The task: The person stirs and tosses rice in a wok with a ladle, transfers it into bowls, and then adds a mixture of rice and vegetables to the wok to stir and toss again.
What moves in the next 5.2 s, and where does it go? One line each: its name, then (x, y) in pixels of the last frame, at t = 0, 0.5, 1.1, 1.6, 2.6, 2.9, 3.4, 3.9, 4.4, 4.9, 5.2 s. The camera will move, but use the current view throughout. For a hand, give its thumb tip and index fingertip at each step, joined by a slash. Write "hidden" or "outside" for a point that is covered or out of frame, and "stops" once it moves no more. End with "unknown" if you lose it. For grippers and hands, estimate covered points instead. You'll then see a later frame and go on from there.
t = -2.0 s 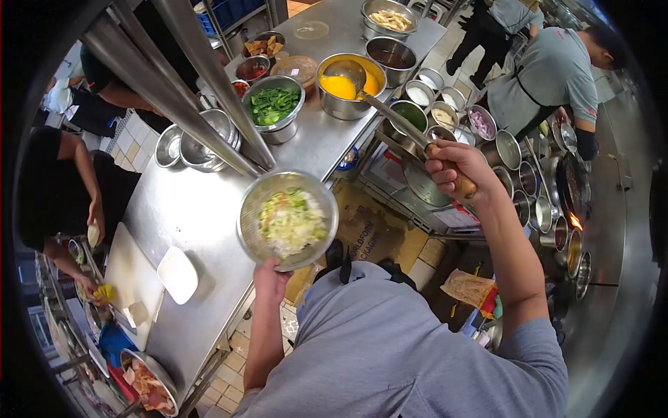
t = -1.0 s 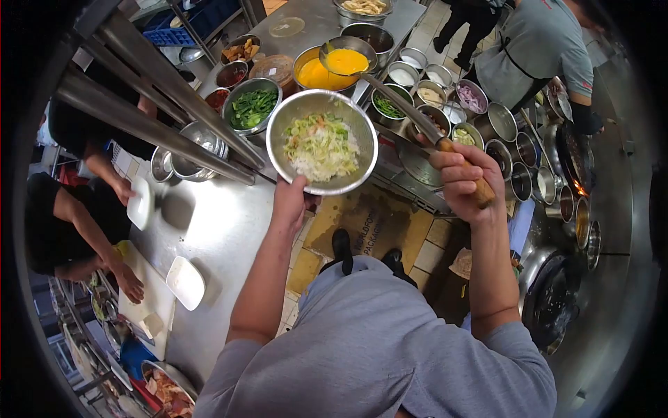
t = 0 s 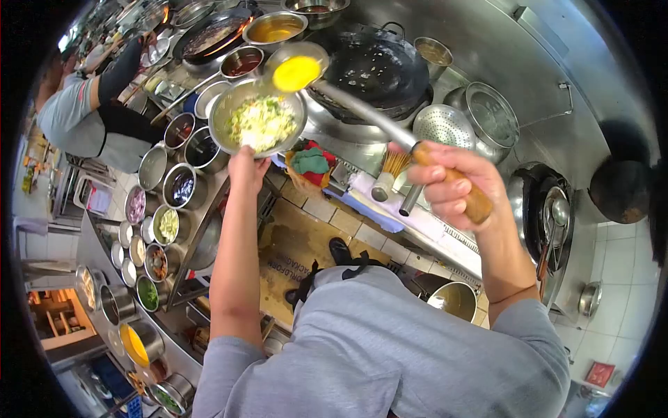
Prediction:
long steel ladle with wooden handle: (353, 104) (399, 79) (377, 107) (377, 99) (376, 83) (357, 90) (379, 86) (381, 78) (373, 114) (390, 104) (388, 97)
stainless steel mixing bowl: (258, 118) (272, 142) (215, 381) outside hidden hidden hidden hidden hidden hidden hidden
left hand: (251, 145)/(253, 141) (266, 185)/(264, 175) (242, 375)/(238, 371) (234, 390)/(234, 379) (257, 255)/(259, 259) (247, 213)/(251, 216) (256, 234)/(257, 236) (260, 228)/(263, 229) (257, 224)/(259, 225) (255, 214)/(257, 214) (258, 214)/(259, 215)
right hand: (441, 151)/(416, 146) (414, 127)/(411, 122) (367, 81)/(355, 60) (314, 128)/(299, 118) (396, 121)/(390, 116) (377, 130)/(374, 126) (376, 108)/(382, 107) (383, 114)/(393, 103) (425, 193)/(419, 160) (444, 166)/(435, 139) (399, 163)/(406, 142)

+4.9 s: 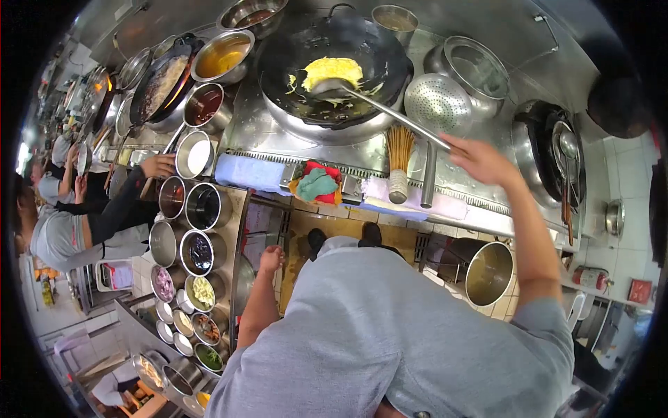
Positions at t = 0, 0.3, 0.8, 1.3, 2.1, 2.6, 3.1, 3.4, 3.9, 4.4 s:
long steel ladle with wooden handle: (381, 108) (374, 96) (360, 110) (354, 111) (335, 82) (349, 148) (341, 79) (389, 125) (349, 91) (374, 88)
large black wok: (334, 71) (334, 71) (334, 71) (336, 68) (334, 77) (327, 84) (329, 92) (329, 69) (335, 73) (335, 73)
left hand: (279, 248)/(281, 246) (281, 246)/(283, 246) (289, 259)/(286, 265) (321, 122)/(317, 121) (342, 153)/(336, 155) (333, 151)/(324, 156) (333, 176)/(329, 177) (330, 124)/(325, 124) (332, 243)/(331, 241) (329, 239)/(326, 241)
right hand: (457, 159)/(440, 132) (409, 165)/(408, 139) (399, 186)/(403, 157) (383, 186)/(387, 158) (374, 138)/(375, 118) (455, 225)/(447, 185) (395, 155)/(394, 132) (487, 216)/(477, 186) (372, 137)/(375, 130) (412, 147)/(408, 135)

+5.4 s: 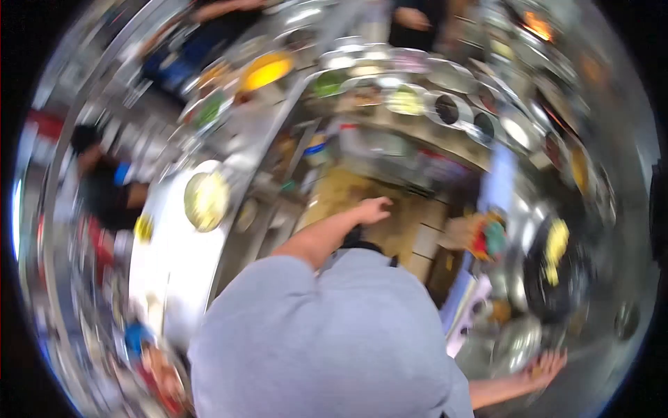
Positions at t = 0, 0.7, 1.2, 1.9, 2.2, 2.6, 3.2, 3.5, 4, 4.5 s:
long steel ladle with wooden handle: hidden (612, 287) (558, 318) (551, 316) (557, 307) (560, 286) (564, 311) (558, 295) (564, 297) (569, 295)
stainless steel mixing bowl: (207, 198) (236, 196) (506, 175) (581, 256) (596, 258) (587, 178) (291, 162) (211, 222) (212, 201) hidden
left hand: (388, 215)/(389, 203) (252, 218)/(248, 214) (466, 175)/(469, 173) (577, 232)/(587, 245) (584, 227)/(601, 234) (561, 166)/(562, 155) (267, 185)/(272, 185) (208, 228)/(219, 228) (280, 184)/(290, 187) (503, 230)/(499, 233)
right hand: (560, 358)/(565, 349) (589, 289)/(584, 294) (512, 337)/(514, 335) (507, 318)/(507, 318) (512, 321)/(515, 325) (535, 309)/(536, 307) (546, 324)/(548, 322) (544, 323)/(545, 318) (532, 331)/(544, 327) (549, 303)/(553, 303)

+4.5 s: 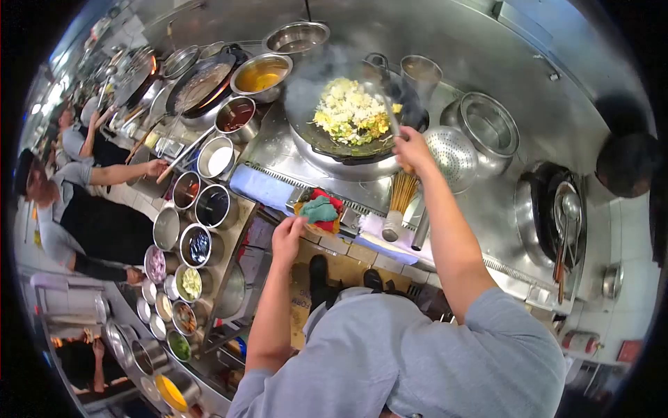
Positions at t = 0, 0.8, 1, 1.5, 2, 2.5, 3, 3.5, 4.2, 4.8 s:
long steel ladle with wooden handle: (389, 109) (349, 154) (356, 152) (342, 116) (346, 173) (357, 161) (373, 119) (344, 115) (349, 121) (340, 117)
large black wok: (355, 109) (350, 108) (346, 113) (342, 135) (326, 132) (341, 108) (349, 104) stops
left hand: (301, 218)/(306, 219) (340, 154)/(341, 153) (345, 168)/(344, 168) (337, 211)/(331, 214) (331, 168)/(324, 174) (338, 162)/(334, 165) (343, 156)/(340, 156) (341, 153)/(337, 154) stops
right hand: (396, 140)/(398, 129) (379, 214)/(383, 189) (405, 271)/(409, 226) (373, 191)/(371, 159) (409, 264)/(402, 221) (402, 254)/(402, 215) (370, 162)/(379, 151) (360, 151)/(361, 146) (361, 167)/(364, 161) (357, 151)/(361, 147)

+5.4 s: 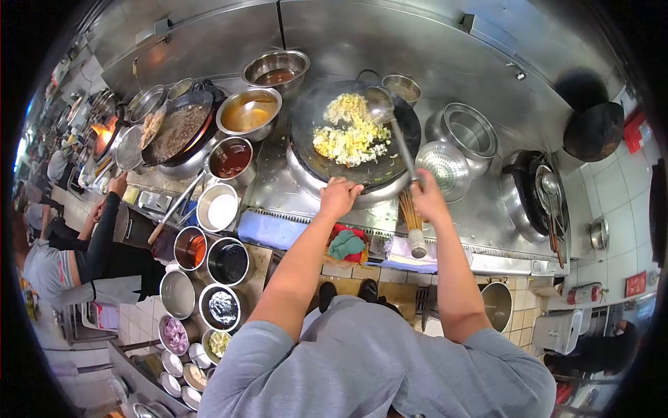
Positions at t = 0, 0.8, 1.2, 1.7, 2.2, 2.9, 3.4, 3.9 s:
long steel ladle with wooden handle: (400, 139) (366, 171) (427, 228) (378, 170) (382, 169) (402, 137) (372, 143) (370, 168)
large black wok: (355, 134) (352, 142) (344, 175) (348, 152) (344, 141) (346, 133) stops
left hand: (361, 187)/(355, 190) (360, 196)/(357, 194) (381, 229)/(373, 229) (378, 213)/(370, 215) (377, 203)/(369, 207) (369, 190)/(361, 194) (365, 191)/(360, 191) (362, 190)/(357, 190)
right hand: (414, 183)/(417, 173) (402, 228)/(404, 204) (510, 304)/(502, 271) (425, 241)/(422, 216) (432, 221)/(423, 201) (425, 184)/(429, 174) (405, 200)/(401, 188) (400, 204)/(396, 199)

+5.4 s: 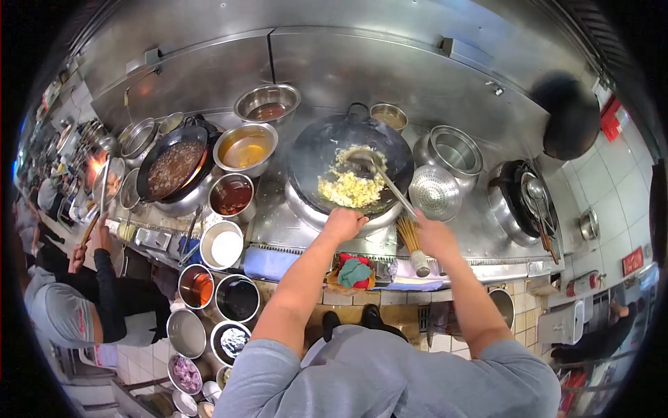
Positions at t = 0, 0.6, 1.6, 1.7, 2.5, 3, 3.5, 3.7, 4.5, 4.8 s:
long steel ladle with wooden handle: (388, 183) (440, 252) (389, 203) (384, 188) (393, 124) (386, 135) (382, 161) (387, 186) (395, 194) (427, 217)
large black wok: (350, 165) (352, 200) (350, 173) (351, 176) (355, 167) (356, 166) (349, 165) (351, 163) (357, 173) (355, 189)
left hand: (366, 219)/(359, 222) (390, 258)/(383, 257) (383, 236)/(374, 240) (379, 247)/(371, 251) (373, 220)/(365, 222) (373, 222)/(364, 224) (373, 224)/(365, 227) (372, 220)/(364, 223) (386, 230)/(374, 235) (395, 251)/(380, 257)
right hand: (419, 231)/(417, 209) (518, 309)/(506, 276) (442, 251)/(430, 231) (431, 247)/(420, 225) (419, 69)/(421, 83) (399, 75)/(404, 87) (427, 120)/(430, 131) (445, 168)/(443, 181) (445, 148)/(445, 160) (463, 159)/(467, 176)

